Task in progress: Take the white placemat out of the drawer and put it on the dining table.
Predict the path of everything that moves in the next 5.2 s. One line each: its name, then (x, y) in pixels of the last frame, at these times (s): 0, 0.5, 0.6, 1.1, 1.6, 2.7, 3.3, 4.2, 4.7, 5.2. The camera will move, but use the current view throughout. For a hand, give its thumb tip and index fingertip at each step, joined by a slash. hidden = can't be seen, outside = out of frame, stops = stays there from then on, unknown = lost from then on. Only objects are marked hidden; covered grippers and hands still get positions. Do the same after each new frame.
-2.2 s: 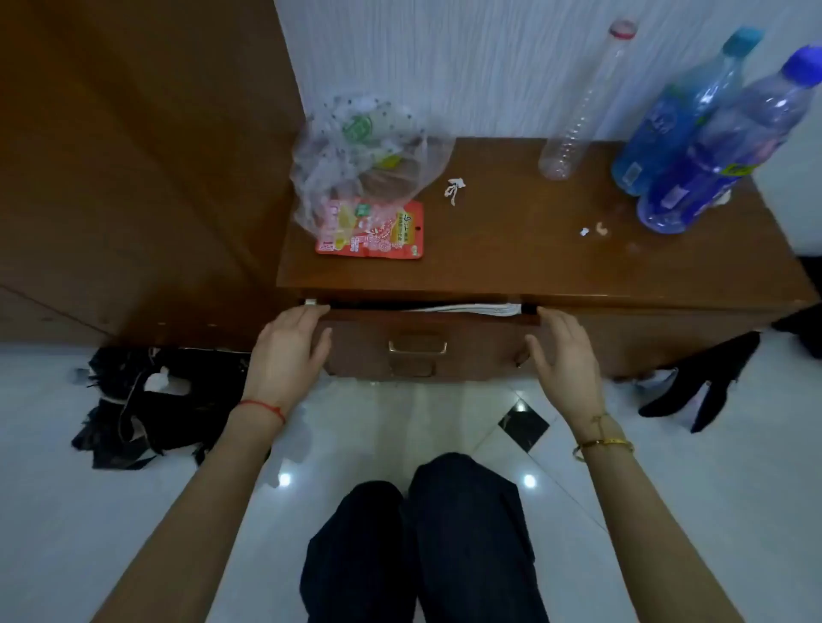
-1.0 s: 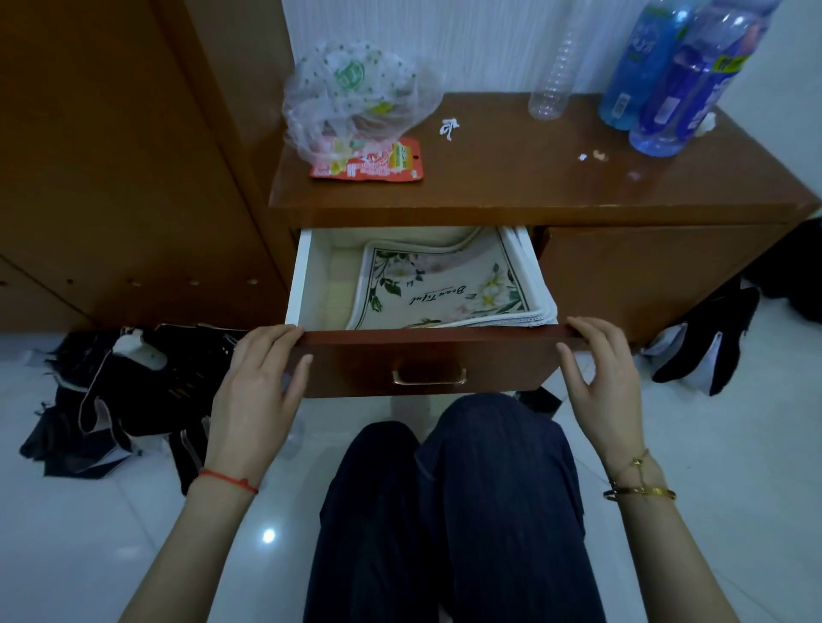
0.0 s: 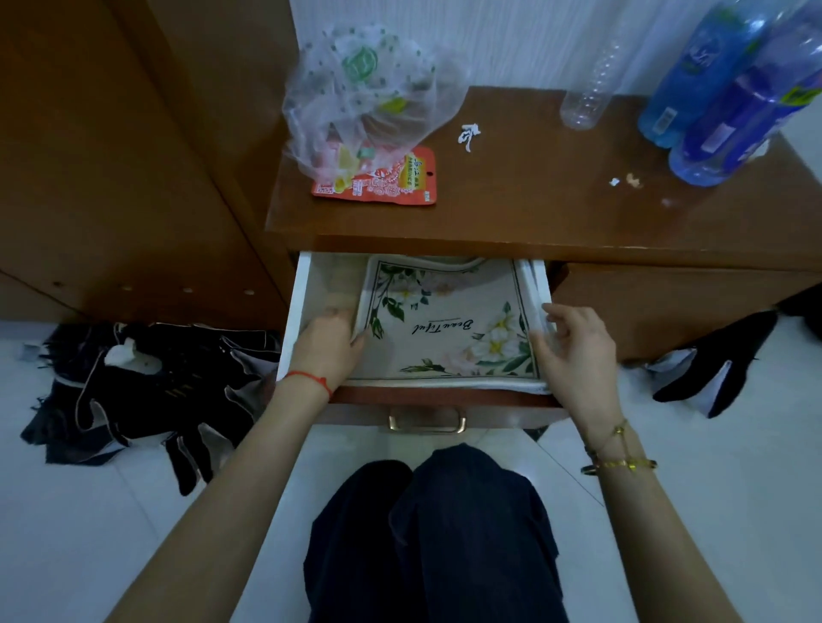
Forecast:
white floral placemat: (444, 322) (441, 341) (445, 343) (457, 372) outside hidden hidden hidden hidden hidden
left hand: (364, 328)/(351, 319) (362, 362)/(348, 370) (362, 364)/(353, 365) (339, 396)/(339, 364) unknown
right hand: (535, 331)/(546, 305) (542, 347)/(547, 315) (544, 350)/(551, 321) (644, 407)/(640, 371) unknown

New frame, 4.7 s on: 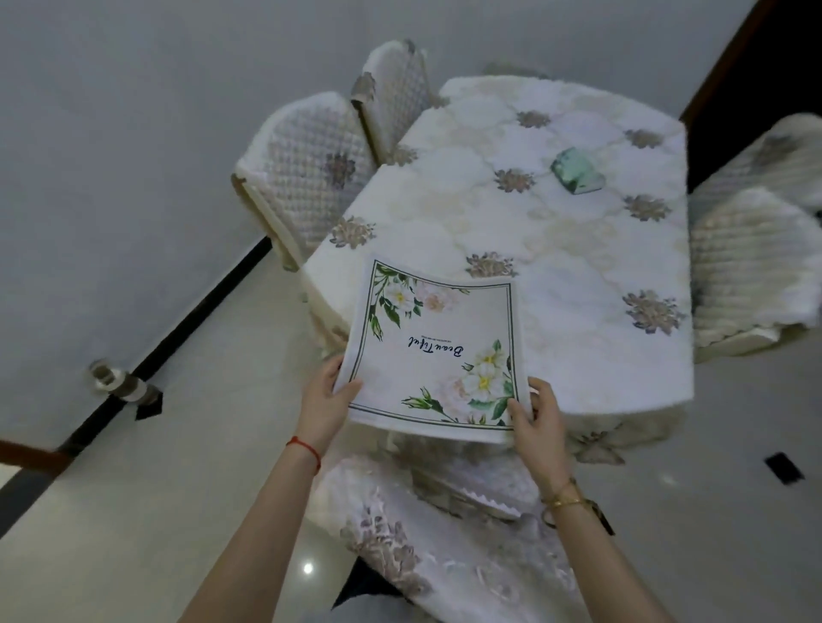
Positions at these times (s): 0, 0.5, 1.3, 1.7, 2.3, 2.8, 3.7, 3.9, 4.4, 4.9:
white floral placemat: (435, 347) (471, 323) (477, 326) (476, 329) (477, 337) (477, 334) (477, 326) stops
left hand: (358, 384)/(357, 358) (403, 325)/(402, 311) (414, 321)/(412, 297) (453, 276)/(458, 261) (460, 277)/(457, 254) (459, 297)/(459, 276) (427, 339)/(423, 312) (416, 343)/(414, 317) (421, 348)/(416, 322) (443, 362)/(450, 343)
right hand: (512, 400)/(518, 383) (523, 362)/(532, 352) (529, 368)/(545, 361) (500, 294)/(512, 280) (512, 291)/(529, 274) (496, 306)/(510, 288) (502, 365)/(525, 345) (511, 371)/(530, 352) (507, 381)/(527, 361) (577, 440)/(589, 422)

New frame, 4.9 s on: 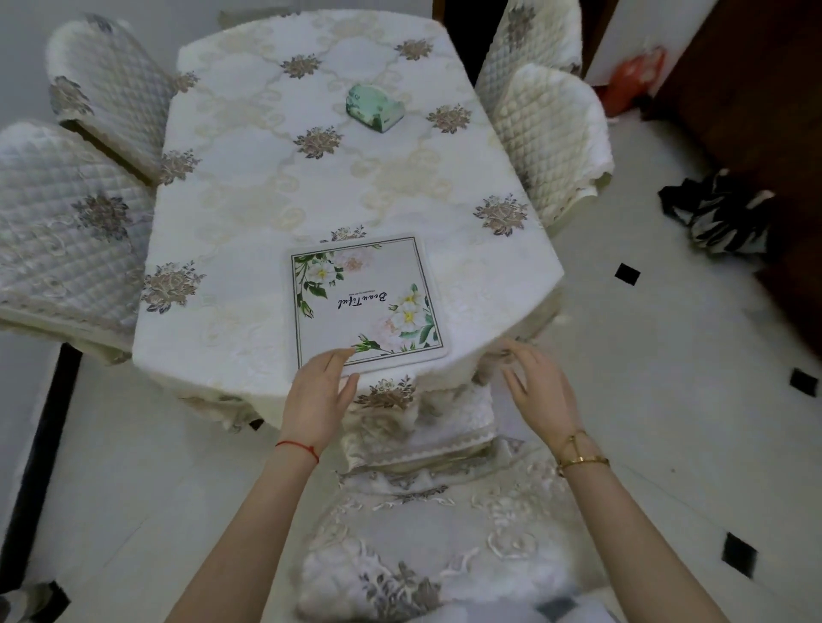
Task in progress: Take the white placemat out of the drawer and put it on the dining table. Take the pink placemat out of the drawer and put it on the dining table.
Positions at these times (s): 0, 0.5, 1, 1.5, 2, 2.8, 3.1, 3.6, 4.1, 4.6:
left hand: (354, 375)/(351, 350) (593, 464)/(587, 441) outside outside outside outside outside outside outside outside
right hand: (507, 369)/(508, 347) (807, 556)/(809, 526) outside outside outside outside outside outside outside outside

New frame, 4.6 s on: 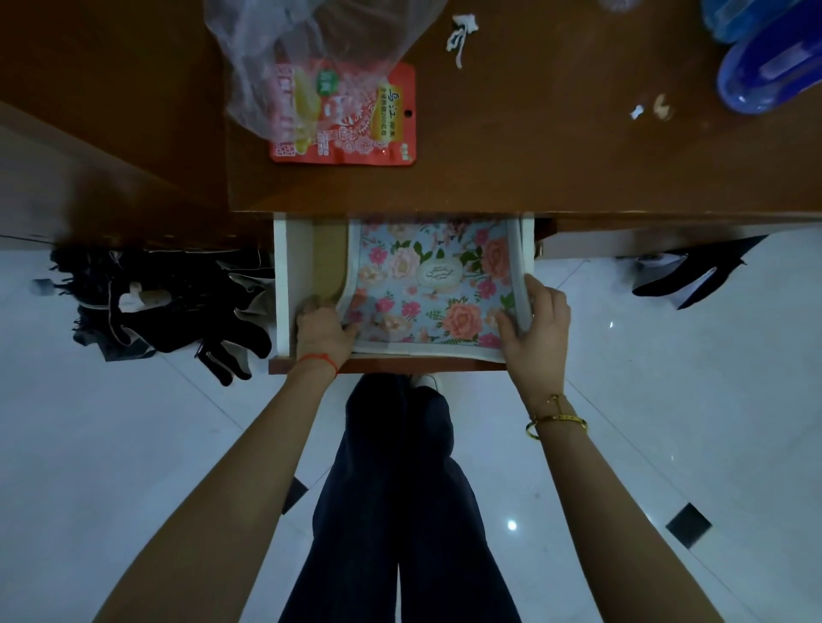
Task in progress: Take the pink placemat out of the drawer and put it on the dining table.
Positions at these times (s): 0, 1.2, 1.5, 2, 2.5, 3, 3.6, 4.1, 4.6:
pink rose-patterned placemat: (437, 280) outside hidden hidden hidden hidden hidden hidden outside

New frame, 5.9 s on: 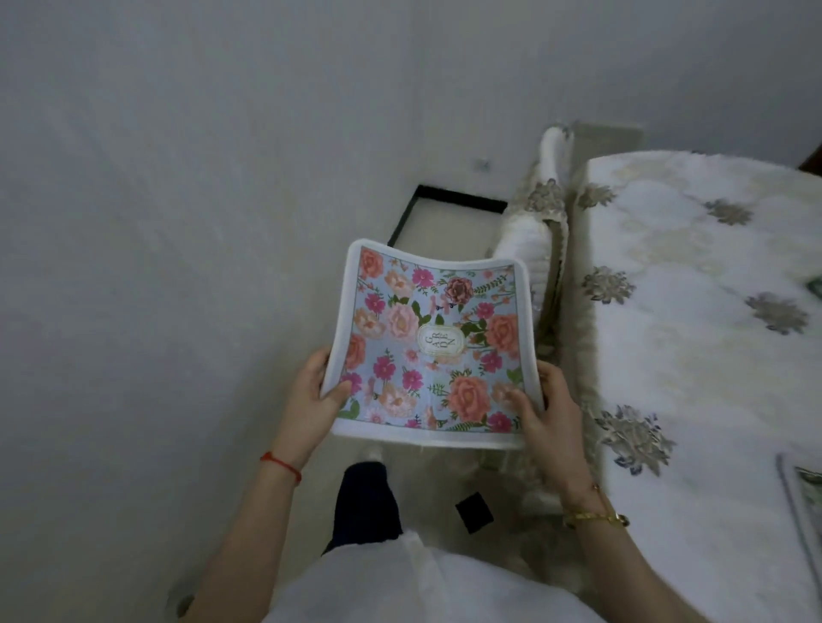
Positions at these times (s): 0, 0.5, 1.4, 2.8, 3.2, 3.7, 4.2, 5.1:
pink rose-patterned placemat: (434, 344) (514, 272) (669, 330) (660, 374) (655, 379) (659, 374) stops
left hand: (353, 381)/(348, 350) (440, 235)/(452, 217) (629, 260)/(647, 256) (719, 321)/(746, 326) (713, 331)/(742, 328) (682, 327)/(712, 327) (650, 306)/(680, 301) (609, 291)/(631, 292)
right hand: (513, 389)/(522, 368) (543, 319)/(564, 309) (660, 351)/(682, 365) (716, 361)/(744, 370) (722, 365)/(762, 384) (692, 360)/(729, 374) (673, 372)/(711, 393) (620, 393)/(643, 407)

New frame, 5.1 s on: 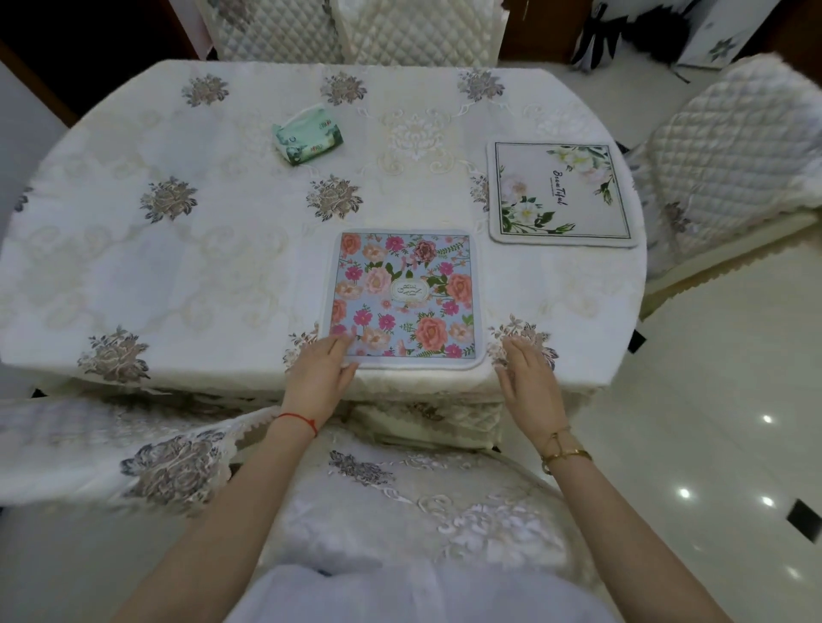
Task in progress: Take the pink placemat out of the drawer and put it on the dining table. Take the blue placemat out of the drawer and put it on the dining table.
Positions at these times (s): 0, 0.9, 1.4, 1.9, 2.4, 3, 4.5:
left hand: (355, 362)/(351, 335) (486, 521)/(490, 486) (754, 564)/(759, 530) outside outside outside outside
right hand: (502, 366)/(507, 342) outside/(692, 606) outside outside outside outside outside

